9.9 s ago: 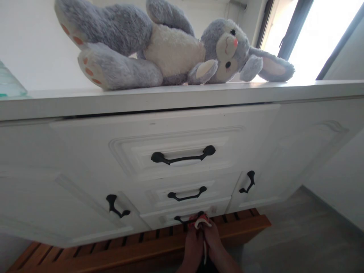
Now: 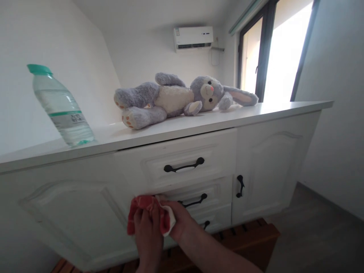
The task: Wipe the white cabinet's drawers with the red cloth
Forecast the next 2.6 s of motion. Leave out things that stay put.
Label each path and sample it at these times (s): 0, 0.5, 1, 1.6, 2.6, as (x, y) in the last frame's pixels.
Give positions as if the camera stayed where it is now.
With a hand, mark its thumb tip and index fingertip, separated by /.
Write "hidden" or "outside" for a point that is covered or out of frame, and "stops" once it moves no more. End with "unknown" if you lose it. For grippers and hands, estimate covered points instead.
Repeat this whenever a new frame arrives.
red and white cloth: (149, 211) (233, 185) (199, 214) (158, 207) (181, 214)
left hand: (158, 209)/(159, 206) (232, 192)/(234, 183) (198, 221)/(202, 217) (160, 213)/(162, 208) (184, 220)/(187, 226)

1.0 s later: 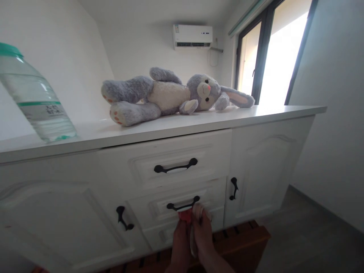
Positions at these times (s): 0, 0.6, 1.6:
red and white cloth: (190, 217) (146, 212) (171, 218)
left hand: (189, 225)/(193, 220) (148, 218)/(150, 212) (174, 224)/(177, 230)

